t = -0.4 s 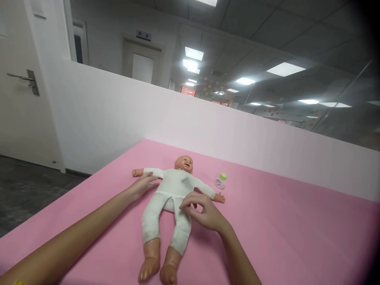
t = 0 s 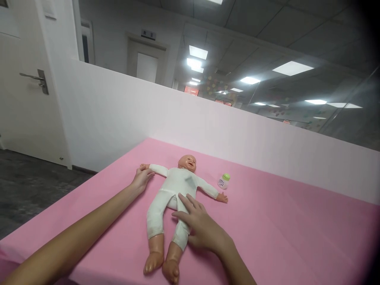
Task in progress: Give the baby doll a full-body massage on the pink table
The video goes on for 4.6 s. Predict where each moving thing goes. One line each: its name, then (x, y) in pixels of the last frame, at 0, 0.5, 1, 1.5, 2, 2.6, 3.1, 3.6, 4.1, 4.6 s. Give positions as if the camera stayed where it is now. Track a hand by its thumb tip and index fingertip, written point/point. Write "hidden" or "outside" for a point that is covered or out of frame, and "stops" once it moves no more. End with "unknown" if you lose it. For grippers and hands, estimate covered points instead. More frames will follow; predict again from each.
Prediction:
left hand: (156, 170)/(150, 168) (154, 172)/(151, 164) (155, 172)/(157, 166) (157, 177)/(153, 172) (162, 163)/(160, 162) (168, 172)/(167, 163) (171, 172)/(169, 166) (166, 168)/(166, 165) (171, 177)/(173, 169) (172, 173)/(172, 168)
right hand: (191, 231)/(174, 218) (182, 216)/(168, 206) (187, 212)/(175, 216) (191, 225)/(182, 218) (189, 222)/(183, 214) (188, 206)/(180, 198) (188, 207)/(180, 194) (183, 204)/(178, 191) (174, 217)/(169, 204) (179, 206)/(171, 194)

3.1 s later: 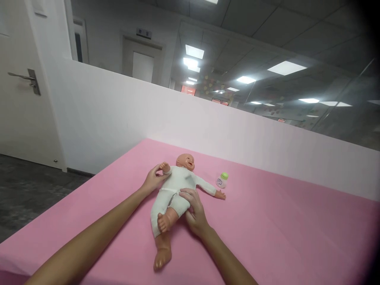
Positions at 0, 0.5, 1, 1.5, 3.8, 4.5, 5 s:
left hand: (170, 173)/(168, 167) (165, 169)/(164, 166) (170, 177)/(171, 170) (171, 174)/(171, 169) (165, 170)/(160, 162) (167, 168)/(167, 165) (174, 181)/(176, 173)
right hand: (187, 207)/(179, 195) (182, 205)/(177, 191) (173, 218)/(169, 205) (179, 207)/(171, 195) (181, 207)/(174, 195) (181, 206)/(175, 194) (183, 202)/(180, 190)

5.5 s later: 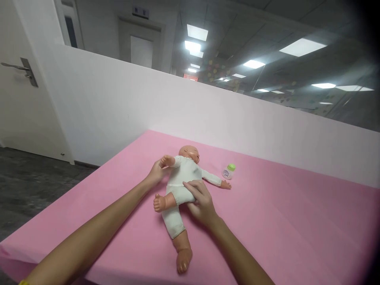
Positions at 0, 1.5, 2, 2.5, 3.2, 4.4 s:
left hand: (176, 166)/(176, 163) (175, 163)/(173, 159) (178, 171)/(179, 165) (177, 166)/(177, 163) (175, 164)/(174, 161) (180, 173)/(182, 166)

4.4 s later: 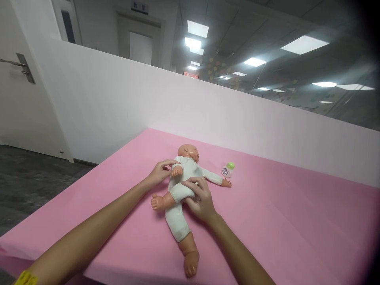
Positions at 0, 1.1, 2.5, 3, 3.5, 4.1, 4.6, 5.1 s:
baby doll in white onesie: (182, 183) (183, 182) (184, 179) (185, 175) (184, 178) (183, 180) (184, 181) (184, 184)
left hand: (178, 171)/(181, 165) (172, 161)/(172, 159) (178, 165)/(175, 162) (176, 173)/(180, 166) unknown
right hand: (190, 194)/(182, 183) (191, 196)/(183, 187) (186, 194)/(180, 184) (189, 189)/(186, 176) (199, 184)/(198, 172) (205, 199)/(200, 191) (209, 214)/(201, 209) (211, 216)/(200, 216)

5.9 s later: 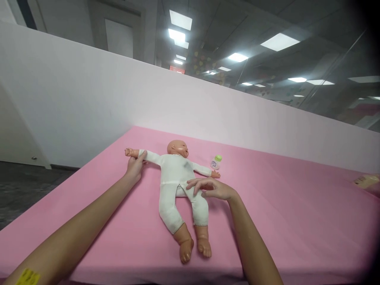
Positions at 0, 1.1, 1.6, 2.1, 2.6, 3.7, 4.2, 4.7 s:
left hand: (147, 151)/(146, 153) (150, 153)/(151, 158) (163, 165)/(162, 171) (170, 172)/(167, 173) (167, 167)/(159, 175) (167, 167)/(162, 174) (168, 171)/(167, 168) (172, 174)/(171, 161)
right hand: (201, 196)/(195, 197) (197, 185)/(194, 182) (195, 188)/(199, 187) (188, 193)/(190, 194) (185, 183)/(196, 191) (200, 162)/(198, 169) (187, 154)/(186, 154) unknown

